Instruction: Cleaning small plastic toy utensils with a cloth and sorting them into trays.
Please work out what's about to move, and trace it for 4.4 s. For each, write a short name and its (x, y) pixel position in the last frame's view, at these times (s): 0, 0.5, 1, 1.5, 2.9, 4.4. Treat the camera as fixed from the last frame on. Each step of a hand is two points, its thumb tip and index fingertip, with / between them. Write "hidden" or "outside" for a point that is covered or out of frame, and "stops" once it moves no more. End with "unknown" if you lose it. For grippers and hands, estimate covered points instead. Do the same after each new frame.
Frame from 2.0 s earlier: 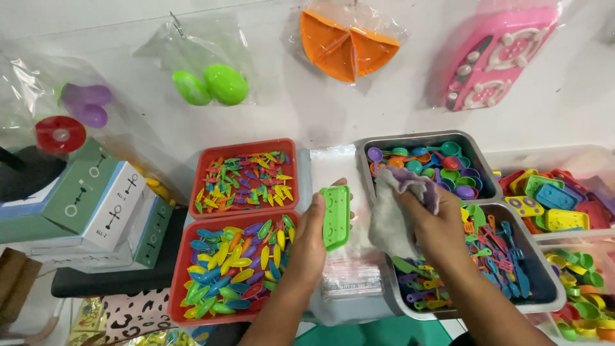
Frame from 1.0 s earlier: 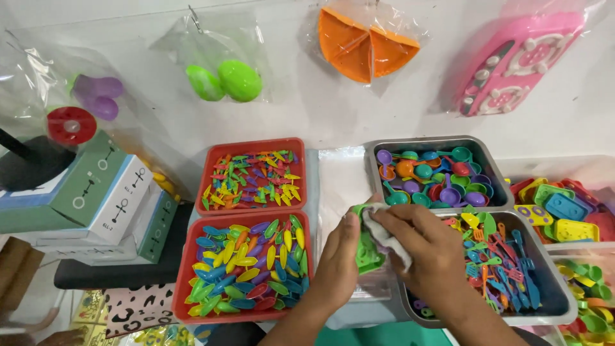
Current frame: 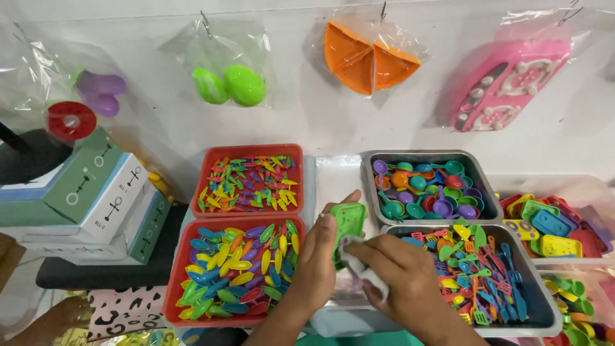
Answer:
small green toy stove: (348, 232) (344, 227) (346, 231) (340, 230) (333, 227) (349, 237)
grey and purple cloth: (363, 266) (362, 264) (364, 270) (362, 274) (363, 273) (371, 240)
left hand: (326, 219)/(360, 197) (326, 219)/(359, 196) (325, 219)/(363, 193) (312, 217)/(351, 187) (306, 214)/(342, 181) (337, 216)/(365, 201)
right hand: (364, 284)/(348, 247) (359, 272)/(350, 242) (360, 274)/(348, 244) (361, 285)/(346, 255) (363, 272)/(343, 243) (376, 250)/(364, 215)

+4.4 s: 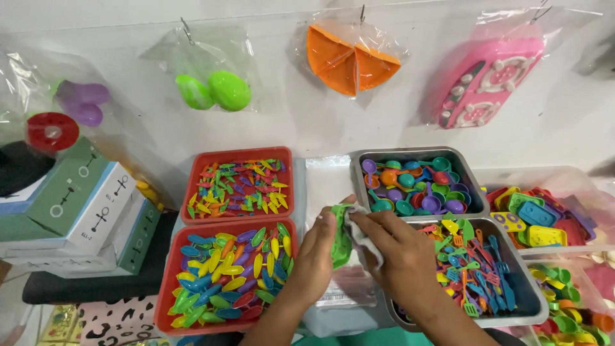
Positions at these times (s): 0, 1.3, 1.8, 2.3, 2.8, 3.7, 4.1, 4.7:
small green toy stove: (341, 236) (347, 232) (334, 224) (328, 226) (336, 260) (306, 224) (298, 222) (331, 238)
grey and purple cloth: (363, 238) (367, 244) (369, 251) (399, 223) (355, 220) (338, 236) (323, 257) (345, 239)
left hand: (328, 216)/(356, 200) (330, 218)/(358, 192) (350, 227)/(329, 186) (317, 208)/(332, 182) (312, 222)/(344, 216) (276, 201)/(313, 181) (249, 224)/(307, 183) (310, 214)/(342, 192)
right hand: (369, 248)/(355, 214) (366, 261)/(353, 224) (349, 265)/(355, 228) (406, 209)/(401, 197) (348, 261)/(337, 221) (352, 272)/(328, 231) (329, 297)/(307, 262) (352, 258)/(340, 223)

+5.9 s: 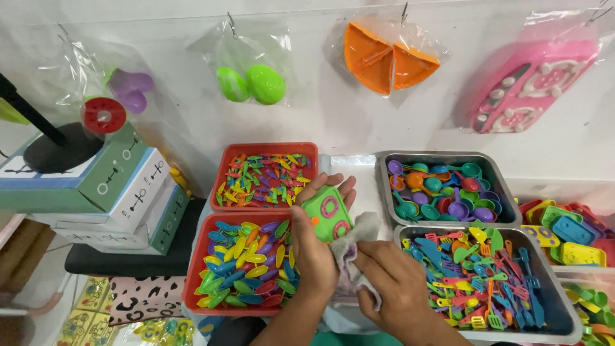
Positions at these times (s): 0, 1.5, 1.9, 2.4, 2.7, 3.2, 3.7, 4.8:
small green toy stove: (328, 215) (373, 245) (351, 248) (323, 210) (329, 212) (323, 203) hidden (357, 208)
grey and purple cloth: (354, 254) (383, 225) (376, 226) (348, 244) (352, 246) (342, 239) (360, 226) (372, 234)
left hand: (292, 210)/(326, 175) (360, 224)/(381, 224) (356, 218)/(367, 207) (296, 188)/(317, 182) (285, 204)/(322, 186) (299, 198)/(327, 166) (325, 209)/(356, 179) (345, 208)/(365, 180)
right hand: (360, 288)/(353, 256) (384, 253)/(374, 219) (388, 248)/(372, 216) (367, 286)/(346, 243) (350, 287)/(342, 266) (350, 277)/(334, 247) (358, 263)/(348, 226) (376, 272)/(371, 254)

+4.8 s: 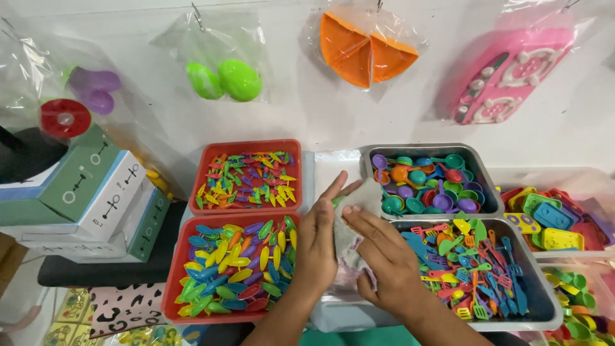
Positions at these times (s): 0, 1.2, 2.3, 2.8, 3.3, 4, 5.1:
small green toy stove: (338, 203) (317, 211) (328, 207) (351, 247) (302, 207) (324, 217) (361, 213)
grey and purple cloth: (356, 229) (341, 251) (343, 243) (363, 216) (334, 243) (348, 217) (389, 217)
left hand: (325, 203)/(345, 173) (289, 202)/(322, 176) (299, 205)/(346, 173) (348, 218)/(360, 226) (273, 187)/(302, 168) (305, 207)/(341, 174) (337, 194)/(352, 185)
right hand: (360, 266)/(355, 248) (347, 288)/(338, 257) (350, 279)/(341, 247) (367, 251)/(355, 217) (331, 292)/(326, 269) (345, 253)/(333, 238) (374, 240)/(379, 240)

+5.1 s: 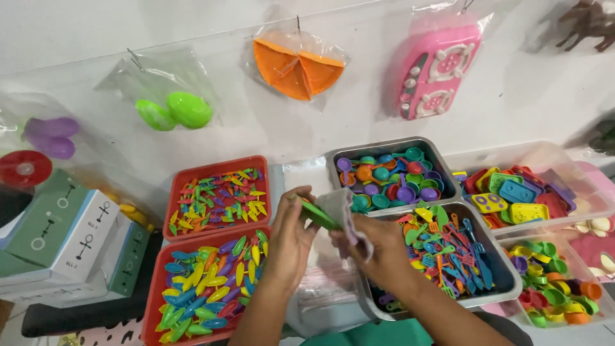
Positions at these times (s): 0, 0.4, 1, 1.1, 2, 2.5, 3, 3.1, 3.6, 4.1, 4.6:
small green toy stove: (320, 215) (348, 230) (334, 197) (332, 196) (329, 197) (335, 217) (327, 201) (322, 198) (317, 201) (326, 200) (333, 198)
grey and purple cloth: (345, 216) (374, 201) (346, 220) (337, 228) (336, 227) (362, 214) (357, 228) (359, 215) (344, 219) (343, 228) (332, 241)
left hand: (295, 201)/(310, 191) (327, 218)/(347, 210) (309, 213)/(330, 208) (308, 210)/(329, 205) (307, 209)/(330, 205) (321, 216)/(340, 197) (319, 221)/(328, 190) (307, 215)/(322, 187) (298, 208)/(317, 188) (305, 213)/(328, 196) (307, 214)/(332, 201)
right hand: (334, 239)/(339, 239) (365, 216)/(366, 202) (346, 240)/(333, 206) (341, 248)/(326, 214) (349, 249)/(330, 215) (373, 227)/(357, 193) (359, 220)/(354, 204) (367, 212)/(362, 199) (349, 225)/(336, 201) (349, 240)/(337, 205) (335, 250)/(326, 220)

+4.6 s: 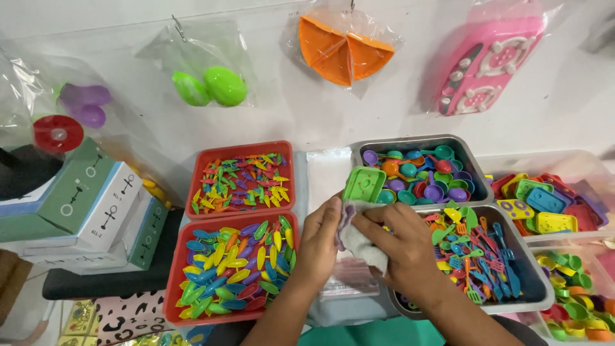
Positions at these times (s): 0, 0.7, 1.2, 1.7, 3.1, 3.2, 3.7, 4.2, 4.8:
small green toy stove: (362, 190) (372, 195) (363, 191) (352, 187) (342, 202) (347, 204) (340, 188) (341, 190) (351, 195)
grey and purple cloth: (360, 235) (374, 220) (361, 249) (362, 227) (362, 228) (352, 248) (358, 236) (380, 231) (387, 229)
left hand: (336, 204)/(359, 193) (348, 208)/(370, 196) (335, 206)/(354, 177) (330, 205)/(358, 197) (315, 198)/(336, 221) (317, 199)/(332, 228) (309, 194)/(339, 186) (309, 194)/(349, 187) (324, 199)/(353, 186)
right hand: (362, 244)/(356, 213) (373, 229)/(368, 202) (360, 262)/(346, 226) (374, 250)/(359, 203) (364, 240)/(351, 210) (354, 256)/(344, 221) (368, 258)/(346, 215) (383, 242)/(367, 210) (387, 243)/(372, 204)

